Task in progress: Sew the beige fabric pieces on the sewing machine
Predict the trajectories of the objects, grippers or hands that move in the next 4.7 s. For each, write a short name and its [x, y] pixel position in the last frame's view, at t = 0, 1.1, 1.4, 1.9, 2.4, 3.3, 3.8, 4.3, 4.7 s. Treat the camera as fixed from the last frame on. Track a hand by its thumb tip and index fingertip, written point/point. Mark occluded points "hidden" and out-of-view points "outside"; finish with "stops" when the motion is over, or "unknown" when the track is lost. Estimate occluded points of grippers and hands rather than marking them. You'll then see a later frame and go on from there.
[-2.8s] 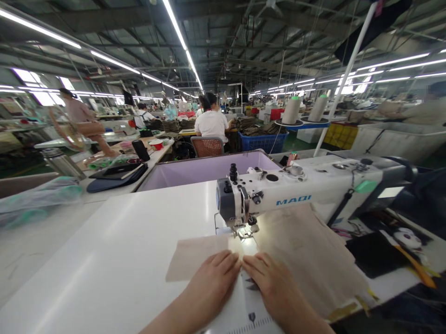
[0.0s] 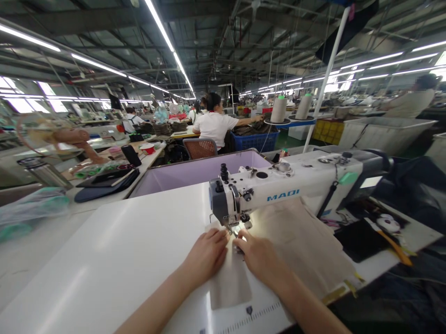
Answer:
small folded beige fabric piece: [229, 274] [226, 257] [224, 257] [217, 240] [217, 232] [218, 230] [217, 230] [215, 225] [213, 221]
small dark thread snips: hidden [259, 304] [255, 308] [244, 276] [242, 265] [241, 263] [240, 263] hidden hidden
left hand: [225, 249]/[232, 244] [237, 293]/[246, 281] [233, 299]/[249, 290] [222, 271]/[238, 263] [225, 259]/[237, 255] [226, 257]/[239, 248] [227, 262]/[241, 255] [225, 254]/[238, 249] [222, 247]/[233, 240]
right hand: [245, 248]/[235, 248] [272, 305]/[246, 289] [264, 300]/[245, 294] [252, 270]/[238, 268] [248, 262]/[233, 259] [245, 257]/[234, 256] [245, 257]/[236, 258] [245, 248]/[234, 247] [246, 251]/[237, 251]

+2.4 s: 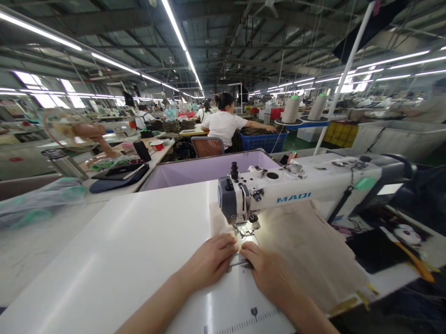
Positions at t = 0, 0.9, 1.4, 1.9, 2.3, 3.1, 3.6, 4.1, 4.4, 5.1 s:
small folded beige fabric piece: [223, 229] [224, 227] [223, 228] [222, 222] [219, 218] [202, 249] [207, 259] [205, 242] [205, 233] [204, 233]
small dark thread snips: [247, 264] [246, 262] [246, 262] hidden hidden [249, 262] [250, 275] [243, 251] [244, 252] [246, 257]
left hand: [230, 257]/[243, 254] [232, 255]/[245, 247] [233, 260]/[247, 254] [230, 251]/[243, 248] [228, 245]/[239, 238] [235, 259]/[240, 255] [234, 275]/[246, 261] [234, 250]/[241, 246] [232, 240]/[239, 238] [230, 243]/[237, 235]
right hand: [253, 261]/[238, 258] [251, 256]/[239, 255] [251, 257]/[241, 257] [250, 247]/[239, 246] [252, 251]/[242, 250] [257, 261]/[242, 251] [258, 271]/[242, 268] [249, 249]/[238, 249] [251, 251]/[240, 252] [252, 256]/[239, 250]

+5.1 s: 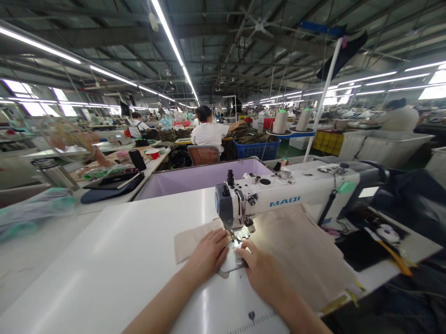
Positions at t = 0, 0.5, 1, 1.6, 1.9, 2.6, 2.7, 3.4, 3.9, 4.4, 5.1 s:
small folded beige fabric piece: [201, 239] [200, 242] [201, 240] [201, 240] [202, 238] [201, 239] [201, 239] [201, 239] [199, 256] [200, 259] [214, 244]
small dark thread snips: [243, 263] [244, 264] [244, 263] [245, 263] [245, 263] [245, 263] [245, 263] [247, 260] [252, 254] [251, 256] [246, 263]
left hand: [227, 249]/[234, 241] [227, 252]/[235, 243] [228, 251]/[234, 240] [229, 251]/[235, 240] [228, 250]/[234, 239] [228, 250]/[234, 239] [228, 250]/[234, 238] [225, 252]/[229, 235] [224, 279]/[229, 256] [221, 287]/[229, 269] [222, 269]/[231, 260]
right hand: [249, 261]/[236, 256] [250, 262]/[237, 256] [249, 263]/[237, 256] [250, 263]/[237, 256] [249, 264]/[237, 258] [250, 265]/[237, 258] [250, 265]/[237, 259] [253, 262]/[241, 256] [254, 255]/[246, 252] [254, 258]/[246, 254] [250, 265]/[239, 258]

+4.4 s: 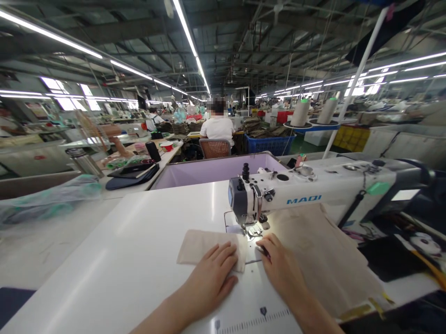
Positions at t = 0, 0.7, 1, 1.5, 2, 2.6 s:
small folded beige fabric piece: [212, 249] [225, 235] [228, 222] stops
small dark thread snips: [263, 250] [257, 256] [252, 264] stops
left hand: [232, 277]/[240, 261] [234, 260]/[242, 252] [238, 244]/[248, 239] stops
right hand: [266, 252]/[257, 248] [261, 259]/[250, 252] [258, 265]/[245, 259] [261, 263]/[249, 259] stops

